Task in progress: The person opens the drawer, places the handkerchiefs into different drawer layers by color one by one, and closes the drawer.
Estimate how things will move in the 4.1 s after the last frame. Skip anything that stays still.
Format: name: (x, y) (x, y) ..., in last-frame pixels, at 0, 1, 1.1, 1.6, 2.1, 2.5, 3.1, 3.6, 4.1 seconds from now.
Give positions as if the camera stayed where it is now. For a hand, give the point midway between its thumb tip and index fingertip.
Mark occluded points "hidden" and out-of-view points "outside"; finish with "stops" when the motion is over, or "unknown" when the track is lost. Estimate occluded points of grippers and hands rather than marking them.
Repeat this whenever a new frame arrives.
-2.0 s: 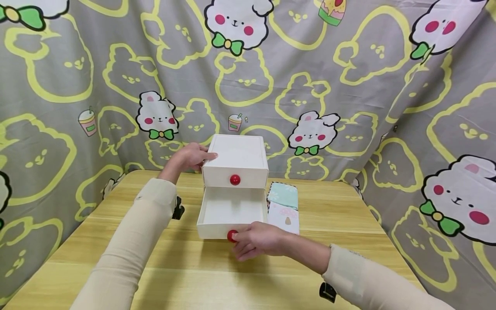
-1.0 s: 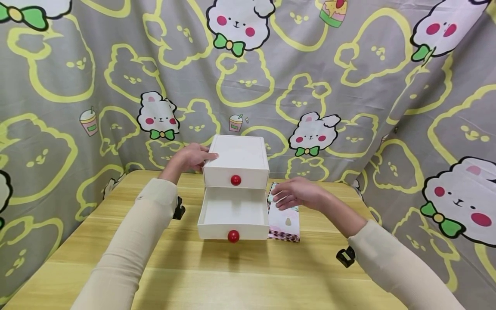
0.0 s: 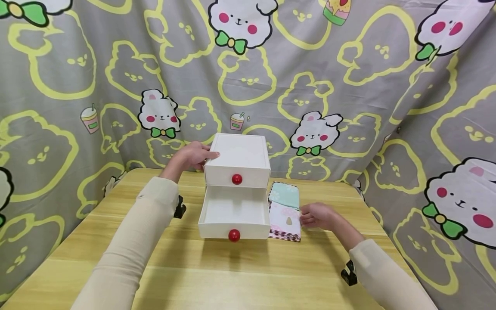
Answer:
pink folded handkerchief: (285, 222) (285, 220) (285, 221) (285, 221) (284, 220) (284, 217) (286, 213) (292, 207) (295, 197)
right hand: (302, 213) (296, 216) (295, 215) (291, 215) (289, 216) (289, 215) (295, 205) (298, 197) (301, 183)

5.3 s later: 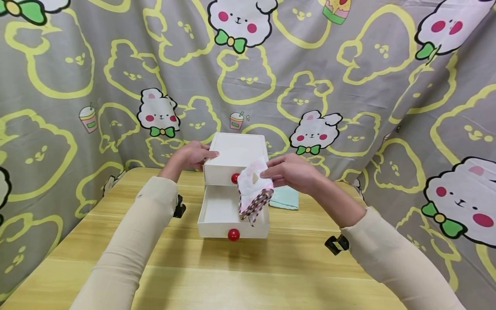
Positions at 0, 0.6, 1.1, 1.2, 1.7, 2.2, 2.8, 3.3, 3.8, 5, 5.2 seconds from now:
pink folded handkerchief: (254, 189) (228, 187) (225, 187) (227, 189) (232, 197) (236, 202) (238, 205) (236, 206) (237, 207) stops
right hand: (260, 175) (235, 173) (230, 177) (232, 180) (238, 191) (244, 200) (246, 201) (243, 205) (248, 205) (249, 206) (244, 217)

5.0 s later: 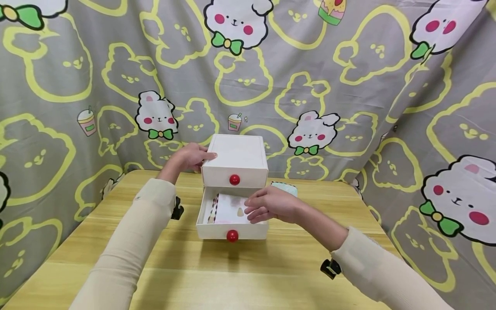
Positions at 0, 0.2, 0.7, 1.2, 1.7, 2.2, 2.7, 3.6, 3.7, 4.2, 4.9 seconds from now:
white middle drawer with red knob: (233, 226) (233, 226) (233, 226) (232, 226) (231, 226) (231, 218) (232, 206) (229, 195) (229, 195) (230, 195) (234, 195)
right hand: (246, 206) (242, 218) (236, 242) (232, 245) (229, 240) (228, 230) (227, 218) (231, 201) (230, 200) (231, 198) (234, 214)

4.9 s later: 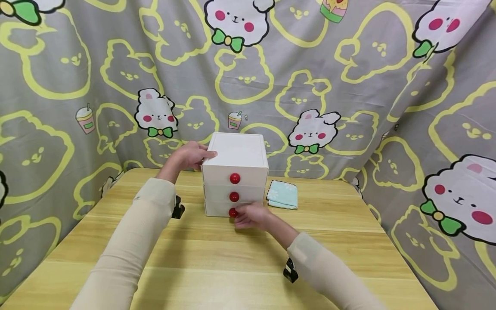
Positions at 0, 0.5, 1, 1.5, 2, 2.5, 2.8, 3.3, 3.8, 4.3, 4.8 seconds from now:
white bottom drawer with red knob: (229, 210) (229, 209) (229, 209) (229, 211) (231, 217) (232, 220) (232, 221) (231, 226) (231, 230) stops
right hand: (234, 213) (230, 213) (230, 213) (231, 217) (230, 228) (230, 234) (228, 236) (227, 248) (227, 259) (227, 262) (233, 259)

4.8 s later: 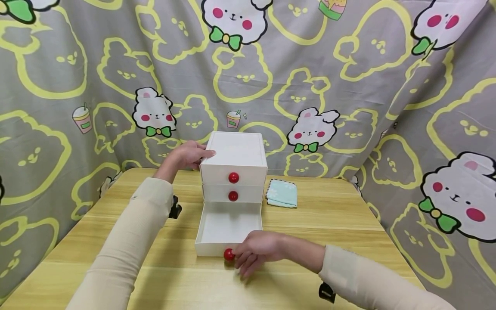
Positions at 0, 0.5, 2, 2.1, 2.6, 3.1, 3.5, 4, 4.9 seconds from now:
right hand: (233, 259) (253, 223) (301, 184) (301, 187) (294, 191) (288, 190) stops

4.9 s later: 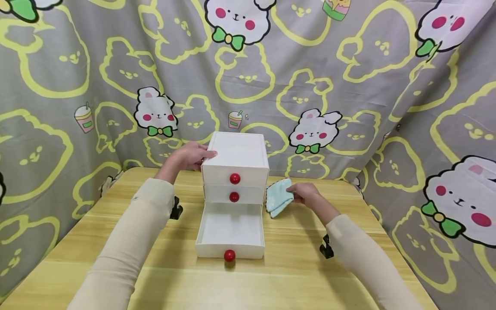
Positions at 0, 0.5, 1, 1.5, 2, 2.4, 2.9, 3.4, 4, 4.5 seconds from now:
mint green folded handkerchief: (279, 197) (284, 196) (285, 201) (272, 211) (257, 213) (252, 214) (253, 214) (252, 216) (234, 221) (220, 220)
right hand: (288, 192) (291, 189) (292, 191) (279, 199) (264, 203) (258, 205) (261, 203) (260, 209) (241, 215) (232, 211)

